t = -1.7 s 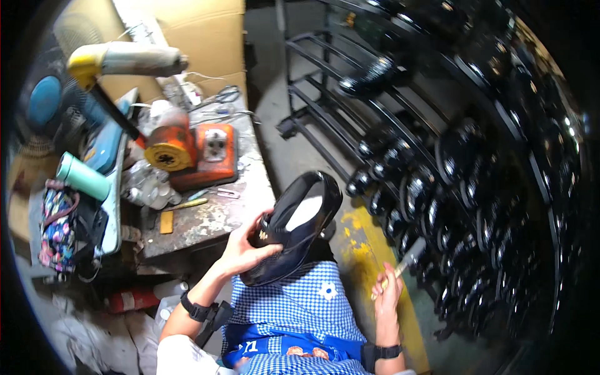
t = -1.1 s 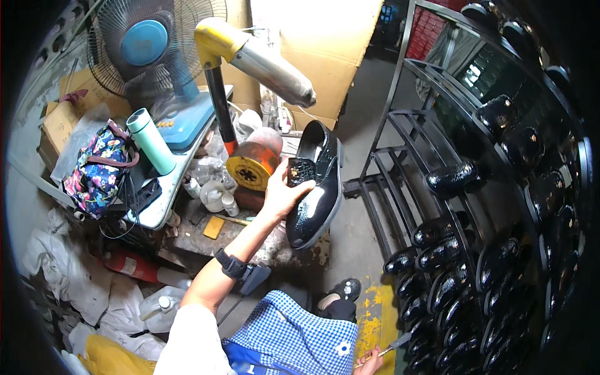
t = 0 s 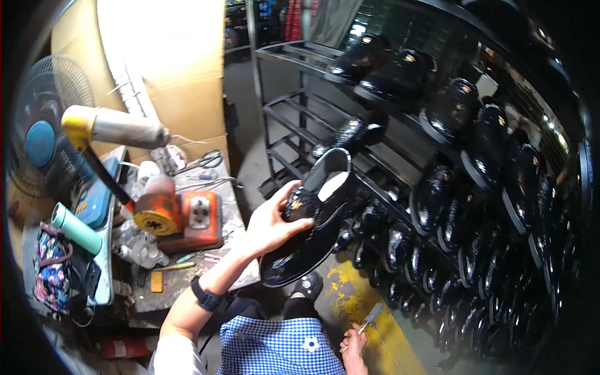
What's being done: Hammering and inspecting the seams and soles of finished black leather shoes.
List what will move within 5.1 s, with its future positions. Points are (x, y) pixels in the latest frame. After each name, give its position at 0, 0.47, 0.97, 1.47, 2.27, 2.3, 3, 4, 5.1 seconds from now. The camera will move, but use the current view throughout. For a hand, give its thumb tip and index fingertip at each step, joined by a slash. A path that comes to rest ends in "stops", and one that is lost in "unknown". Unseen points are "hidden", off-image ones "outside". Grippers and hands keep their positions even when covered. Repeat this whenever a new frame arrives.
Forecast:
small hammer with grey head: (370, 317) (385, 328) (383, 328) (379, 322) (339, 297) (347, 304) (335, 326) (335, 323) (349, 328)
glossy black leather loafer: (307, 218) (368, 165) (376, 163) stops
glossy black leather loafer: (431, 198) (431, 198) (415, 230) (337, 264) (270, 303) (269, 300) (220, 194) (205, 158) (293, 251)
left hand: (310, 223)/(299, 182) (410, 169)/(412, 149) (414, 231)/(404, 196) (316, 305)/(299, 290) (260, 312)/(244, 286) (260, 308)/(244, 284) (201, 195)/(202, 189) (182, 158)/(184, 155) (280, 274)/(274, 239)
right hand: (349, 333)/(355, 324) (363, 341)/(368, 336) (361, 342)/(367, 336) (354, 331)/(353, 328) (307, 331)/(315, 311) (308, 334)/(316, 310) (315, 328)/(318, 321) (318, 327)/(316, 321) (325, 329)/(329, 322)

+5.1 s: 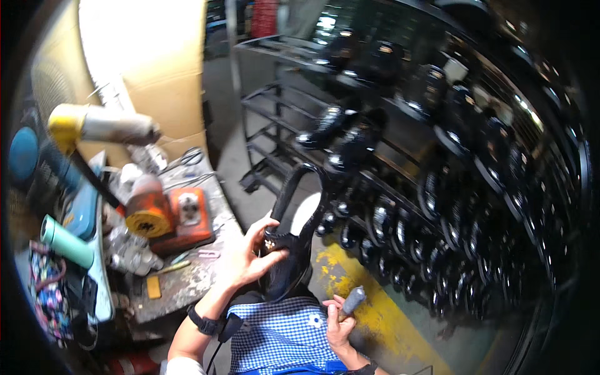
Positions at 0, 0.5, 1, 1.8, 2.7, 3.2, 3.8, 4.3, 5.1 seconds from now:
small hammer with grey head: (352, 302) (376, 309) (389, 309) (392, 293) (269, 197) (223, 153) (237, 140) (249, 162) (340, 271)
glossy black leather loafer: (292, 232) (405, 183) (395, 171) stops
glossy black leather loafer: (434, 185) (434, 185) (436, 194) (375, 244) (217, 183) (177, 161) (183, 157) (193, 163) (255, 285)
left hand: (284, 255)/(275, 221) (415, 179)/(411, 144) (439, 192)/(432, 167) (368, 286)/(357, 274) (313, 319)/(311, 315) (309, 319)/(308, 313) (307, 318)/(305, 313) (304, 318)/(303, 315) (255, 298)/(238, 283)
right hand: (330, 307)/(332, 299) (359, 312)/(360, 307) (371, 317)/(366, 318) (363, 311)/(389, 287) (257, 209)/(272, 179) (212, 174)/(220, 148) (211, 170)/(227, 148) (232, 166)/(230, 177) (304, 299)/(310, 271)

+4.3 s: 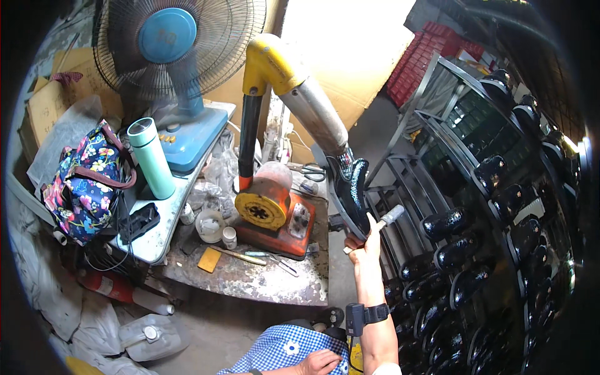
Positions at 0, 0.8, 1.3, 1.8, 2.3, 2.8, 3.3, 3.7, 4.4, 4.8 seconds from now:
small hammer with grey head: (386, 219) (403, 340) (388, 330) (348, 349) (352, 342) (350, 342) (349, 348) (359, 344) (353, 348) (371, 344)
glossy black leather loafer: (350, 192) (339, 322) (327, 345) stops
left hand: (336, 363)/(338, 360) (330, 333)/(322, 314) (326, 344)/(328, 349) (329, 344)/(336, 341) (326, 346)/(336, 346) (328, 345)/(335, 347) (327, 344)/(335, 347) (328, 338)/(340, 345) (322, 338)/(334, 349) (325, 338)/(333, 350)
right hand: (369, 213)/(364, 221) (363, 350)/(377, 330) (388, 355)/(400, 340) (356, 374)/(358, 360) (355, 371)/(358, 355) (351, 370)/(356, 354) (354, 374)/(356, 359) (358, 370)/(363, 356) (359, 374)/(362, 361) (363, 371)/(367, 359)

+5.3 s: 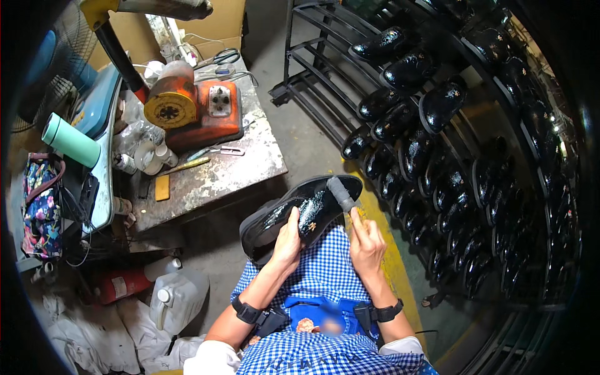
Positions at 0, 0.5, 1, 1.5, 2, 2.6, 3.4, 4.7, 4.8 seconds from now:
small hammer with grey head: (343, 198) (433, 211) (439, 253) (475, 147) (492, 202) (455, 249) (392, 186) (309, 54) (318, 91)
glossy black leather loafer: (301, 215) (308, 213) (417, 233) (471, 132) stops
glossy black leather loafer: (487, 175) (487, 175) (487, 175) (487, 175) (490, 171) (446, 199) (307, 165) (238, 56) (241, 73)
left hand: (294, 208)/(312, 219) (272, 200)/(295, 202) (420, 236)/(424, 222) (360, 244)/(357, 241) (358, 243)/(359, 239) (351, 234)/(353, 233) (265, 186)/(277, 181) (283, 212)/(285, 206) (279, 212)/(282, 207)
right hand: (358, 231)/(354, 210) (408, 218)/(416, 207) (400, 267)/(406, 241) (463, 151)/(458, 155) (485, 190)/(478, 193) (441, 258)/(423, 252) (356, 217)/(348, 198) (277, 76)/(277, 83) (282, 113)/(292, 99)

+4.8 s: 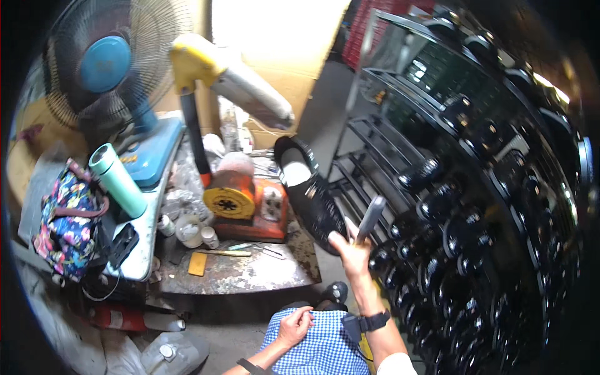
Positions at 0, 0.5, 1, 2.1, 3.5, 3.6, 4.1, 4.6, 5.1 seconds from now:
small hammer with grey head: (369, 220) (468, 364) (499, 301) (451, 367) outside outside (502, 318) (505, 348) outside
glossy black leather loafer: (310, 194) (474, 306) (493, 274) stops
glossy black leather loafer: (513, 297) (513, 297) (513, 297) (465, 328) (463, 336) (473, 336) (501, 294) stops
glossy black leather loafer: (512, 320) (512, 320) (512, 320) (512, 320) (512, 320) (512, 320) (512, 320) (511, 318) (477, 335)
left hand: (309, 313)/(313, 309) (305, 310)/(310, 308) (305, 308)/(310, 306) (309, 305)/(314, 303) (376, 346)/(379, 334) (377, 350)/(381, 339) (366, 350)/(370, 348) stops
right hand: (336, 235)/(345, 222) (446, 346)/(455, 338) (489, 300)/(485, 302) (438, 372)/(429, 370) outside/(433, 374) outside/(440, 373) (493, 317)/(489, 318) (502, 337)/(498, 339) outside/(445, 370)

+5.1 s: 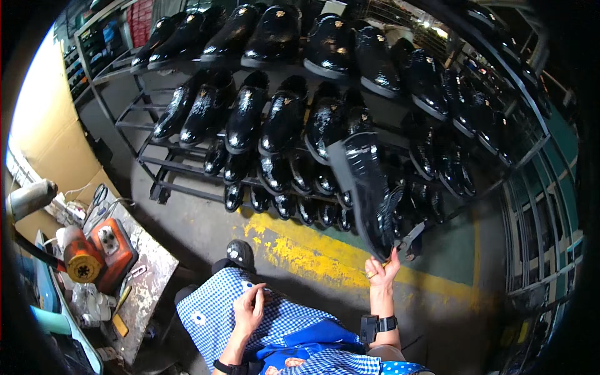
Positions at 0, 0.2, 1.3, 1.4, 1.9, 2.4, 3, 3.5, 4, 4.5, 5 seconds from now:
small hammer with grey head: (410, 238) (376, 240) (324, 258) (324, 264) (312, 300) (311, 317) (344, 286) (452, 213) (453, 166) (459, 180) (439, 232)
glossy black leather loafer: (368, 192) (296, 230) (257, 304) (257, 306) (246, 298) (248, 299) (265, 293) (420, 170) (396, 147) stops
glossy black leather loafer: (420, 148) (420, 148) (420, 148) (420, 148) (420, 148) (420, 148) (420, 148) (420, 148) (420, 148) (431, 164) (433, 192)
left hand: (259, 290)/(265, 286) (227, 280)/(238, 273) (198, 313)/(209, 290) (198, 314)/(210, 292) (239, 307)/(183, 286) (233, 303)/(189, 284) (188, 293)/(177, 274) (254, 287)/(259, 281) (250, 289)/(254, 282) stops
right hand: (397, 245)/(378, 242) (364, 265)/(344, 259) (314, 294)/(308, 257) (313, 295)/(309, 261) (304, 299)/(300, 281) (299, 311)/(299, 287) (315, 299)/(319, 278) (429, 203)/(439, 200) (439, 163)/(435, 177) (438, 181)/(442, 192) (431, 228)/(421, 237)

